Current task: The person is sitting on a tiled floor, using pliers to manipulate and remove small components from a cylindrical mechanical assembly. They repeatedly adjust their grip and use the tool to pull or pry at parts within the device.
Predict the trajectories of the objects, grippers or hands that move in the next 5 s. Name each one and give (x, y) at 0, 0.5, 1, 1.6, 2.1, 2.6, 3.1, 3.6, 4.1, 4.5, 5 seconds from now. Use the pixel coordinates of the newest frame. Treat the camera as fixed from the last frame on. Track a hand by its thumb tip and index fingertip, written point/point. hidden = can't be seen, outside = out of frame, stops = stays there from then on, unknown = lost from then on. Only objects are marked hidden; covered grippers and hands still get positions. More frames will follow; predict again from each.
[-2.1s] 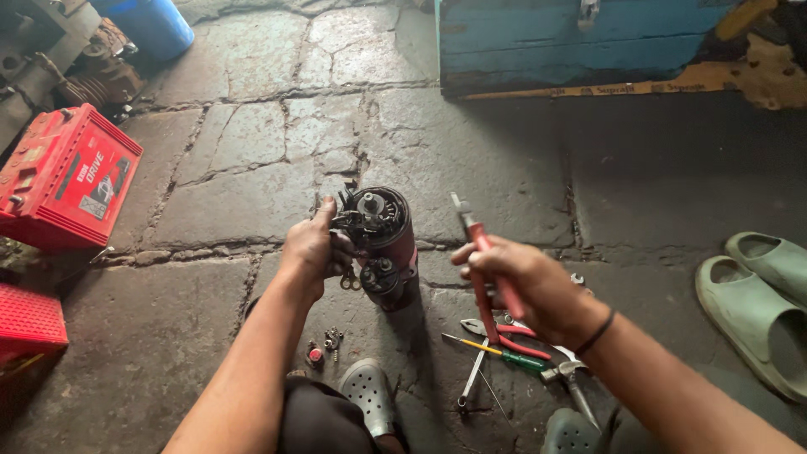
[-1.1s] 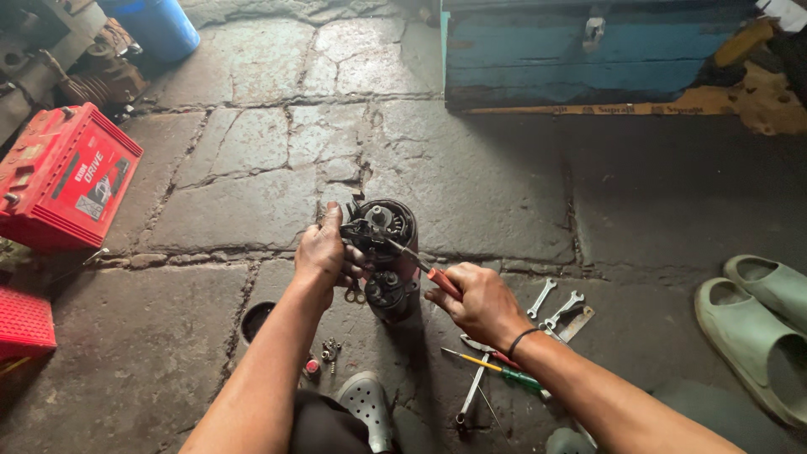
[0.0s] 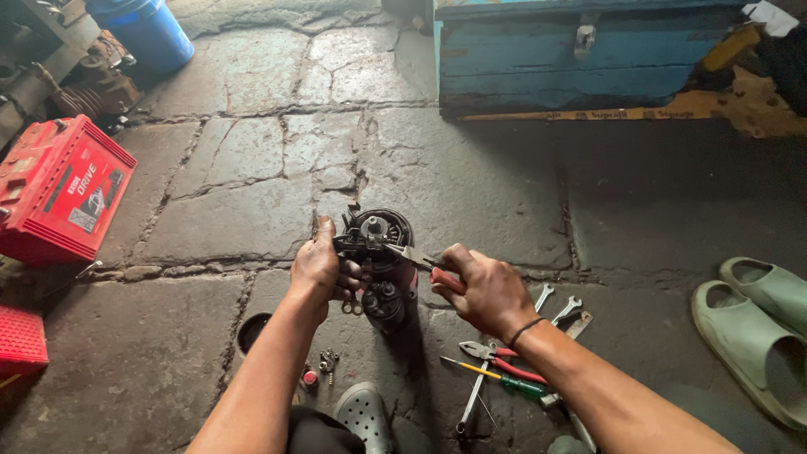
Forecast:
red-handled long-nose pliers: (440, 272) (443, 275) (437, 268) (440, 272) (441, 277) (443, 272) (497, 244) (540, 253) (455, 300) (420, 315) (401, 306)
metal brush holder plate: (352, 245) (353, 248) (350, 247) (351, 244) (353, 246) (353, 248) (350, 250) (366, 266) (367, 266) (376, 264) hidden
cylindrical starter motor: (388, 269) (388, 269) (388, 269) (388, 269) (388, 269) (388, 269) (388, 269) (406, 277) (410, 278) (393, 280) (393, 280)
left hand: (325, 216)/(349, 249) (321, 216)/(349, 251) (320, 215)/(349, 250) (320, 215)/(348, 250) (320, 214)/(346, 250) (322, 215)/(346, 252) (324, 217)/(341, 247) (357, 247)/(350, 245) (377, 232)/(364, 266) (365, 233)/(366, 252) (361, 239)/(367, 257)
right hand: (429, 285)/(446, 263) (430, 294)/(443, 269) (431, 282)/(440, 253) (429, 294)/(436, 267) (435, 293)/(444, 271) (434, 280)/(453, 247) (479, 255)/(478, 251) (534, 243)/(519, 248) (448, 323)/(442, 294) (449, 301)/(426, 316) (431, 291)/(404, 306)

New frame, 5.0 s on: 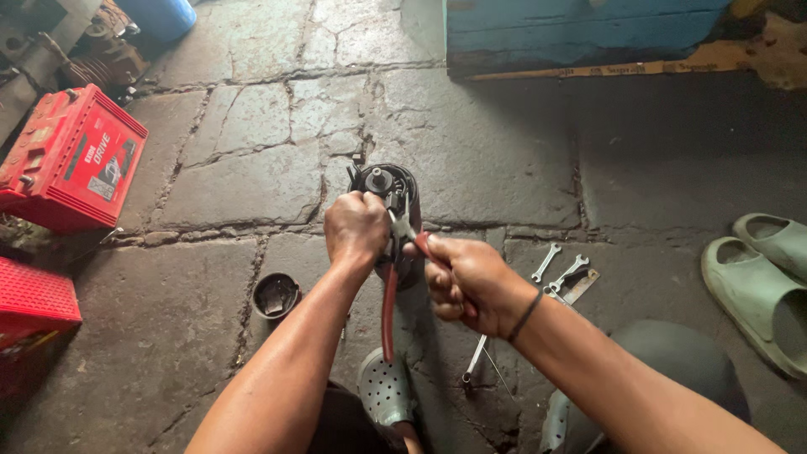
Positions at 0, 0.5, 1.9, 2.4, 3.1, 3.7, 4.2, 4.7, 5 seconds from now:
red-handled long-nose pliers: (407, 253) (403, 253) (398, 261) (400, 257) (437, 251) (536, 230) (532, 227) (528, 225) (517, 228)
metal brush holder plate: hidden hidden hidden hidden (375, 224) (353, 198) (359, 212) (358, 198) (369, 197)
left hand: (368, 192)/(374, 211) (369, 188)/(371, 206) (358, 189)/(365, 208) (362, 189)/(363, 204) (379, 197)/(359, 204) (378, 213)/(339, 181) (355, 182)/(360, 199) (364, 189)/(355, 180) (367, 215)/(373, 185)
right hand: (436, 238)/(410, 253) (425, 238)/(406, 254) (418, 248)/(403, 268) (423, 237)/(404, 257) (455, 237)/(434, 255) (549, 227)/(530, 232) (547, 219)/(524, 230) (541, 222)/(518, 225) (525, 226)/(507, 231)

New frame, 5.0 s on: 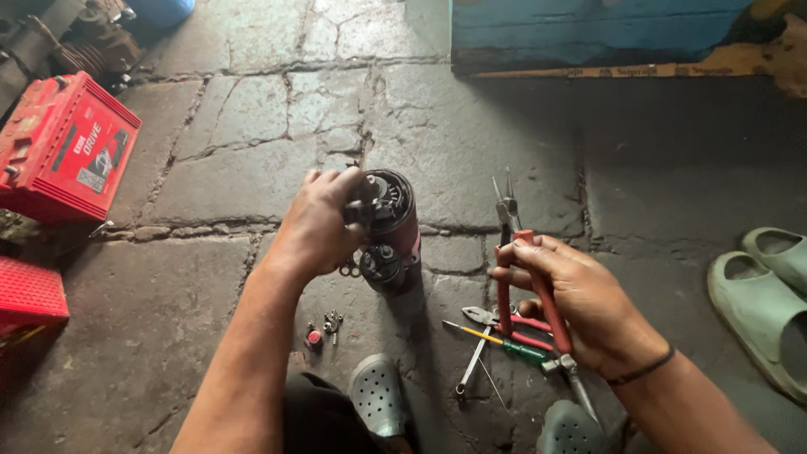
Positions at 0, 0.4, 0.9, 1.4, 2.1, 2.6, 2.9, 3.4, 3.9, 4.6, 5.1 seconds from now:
red-handled long-nose pliers: (516, 246) (498, 243) (476, 249) (479, 251) (418, 210) (426, 257) (466, 281) (451, 310) (413, 294) (415, 283) (432, 279)
metal brush holder plate: (361, 208) (353, 241) (363, 227) (351, 218) (358, 216) (364, 211) (357, 207) (349, 204) (367, 203) (368, 209) (375, 212)
cylindrical starter motor: (392, 230) (392, 230) (392, 230) (392, 230) (381, 242) (380, 261) (389, 259) stops
left hand: (358, 228)/(365, 195) (372, 272)/(346, 250) (388, 260)/(344, 192) (359, 248)/(330, 193) (374, 245)/(328, 200) (356, 238)/(354, 184) (354, 231)/(336, 186) (366, 198)/(330, 174) (355, 182)/(350, 195) (344, 251)/(369, 178) (348, 228)/(375, 186)
right hand: (525, 245)/(506, 249) (507, 240)/(489, 247) (478, 244)/(464, 256) (481, 252)/(469, 264) (406, 232)/(399, 203) (409, 282)/(408, 251) (442, 244)/(436, 259) (429, 335)/(436, 304) (393, 308)/(399, 309) (398, 303)/(403, 301) (415, 305)/(418, 299)

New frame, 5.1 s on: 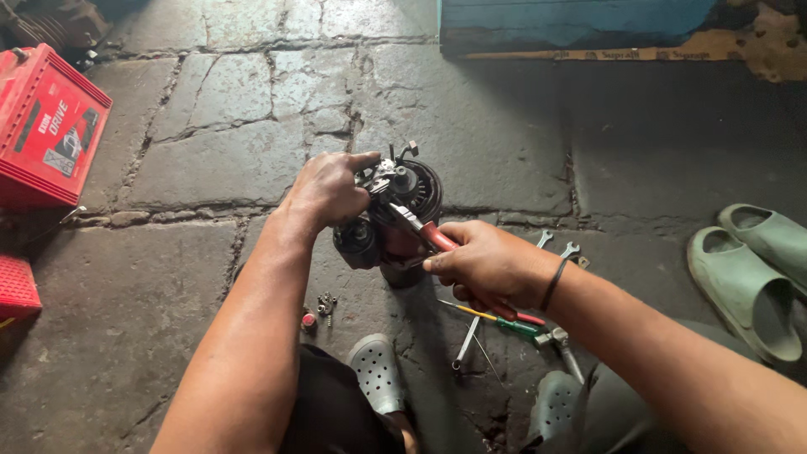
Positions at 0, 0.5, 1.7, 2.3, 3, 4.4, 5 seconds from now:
red-handled long-nose pliers: (440, 240) (433, 253) (440, 214) (450, 260) (411, 271) stops
metal brush holder plate: (377, 180) (376, 179) (378, 184) (364, 192) (356, 207) stops
left hand: (351, 196)/(376, 154) (349, 190)/(373, 157) (348, 198)/(373, 162) (373, 212)/(340, 181) (381, 224)/(305, 208) (384, 222)/(313, 214) (383, 226)/(313, 215)
right hand: (424, 265)/(426, 260) (428, 276)/(424, 249) (429, 247)/(444, 240) (430, 282)/(429, 266) (384, 289)/(391, 277) (395, 294)/(412, 264) (401, 295)/(405, 261)

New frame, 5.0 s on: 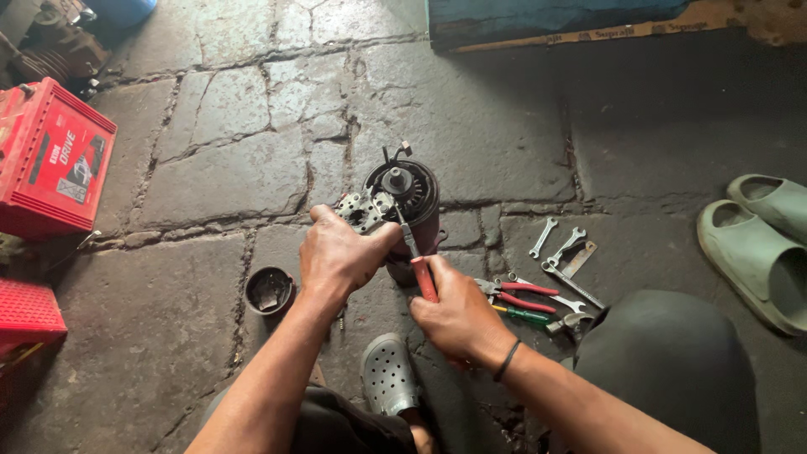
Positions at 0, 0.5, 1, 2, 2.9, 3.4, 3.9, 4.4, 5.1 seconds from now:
red-handled long-nose pliers: (422, 274) (421, 273) (441, 274) (441, 262) (438, 260) (445, 256) (443, 253) (431, 247) (450, 242)
metal brush holder plate: (363, 212) (365, 211) (361, 209) (360, 203) (358, 201) stops
left hand: (393, 230)/(323, 224) (391, 227)/(322, 224) (381, 229)/(328, 214) (377, 227)/(335, 206) (373, 230)/(336, 202) (382, 231)/(329, 190) (384, 227)/(330, 190) (387, 226)/(325, 181) (366, 212)/(339, 182)
right hand: (416, 298)/(417, 263) (405, 302)/(406, 290) (427, 304)/(424, 281) (434, 292)/(420, 275) (424, 292)/(418, 254) (435, 289)/(435, 245) (434, 281)/(436, 237) (427, 277)/(434, 250) (441, 267)/(441, 267)

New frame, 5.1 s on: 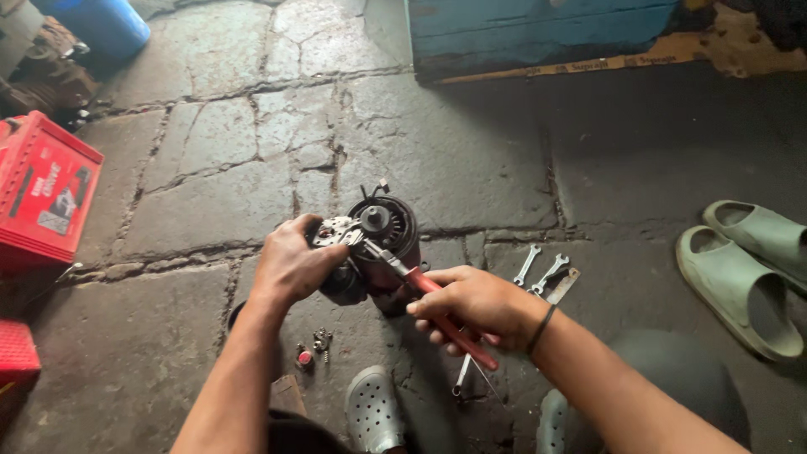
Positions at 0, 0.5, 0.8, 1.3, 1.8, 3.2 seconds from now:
red-handled long-nose pliers: (422, 282) (416, 292) (419, 293) (421, 291) (445, 311) (507, 238)
metal brush holder plate: (335, 235) (337, 232) (338, 236) (344, 234) (194, 254) (402, 274)
left hand: (342, 251)/(317, 221) (339, 256)/(324, 211) (336, 258)/(323, 215) (334, 265)/(329, 218) (206, 271)/(181, 242) (349, 219)/(421, 243)
right hand: (413, 308)/(414, 307) (404, 315)/(403, 312) (408, 318)/(403, 308) (429, 324)/(414, 284) (450, 343)/(442, 294) (473, 258)/(472, 221)

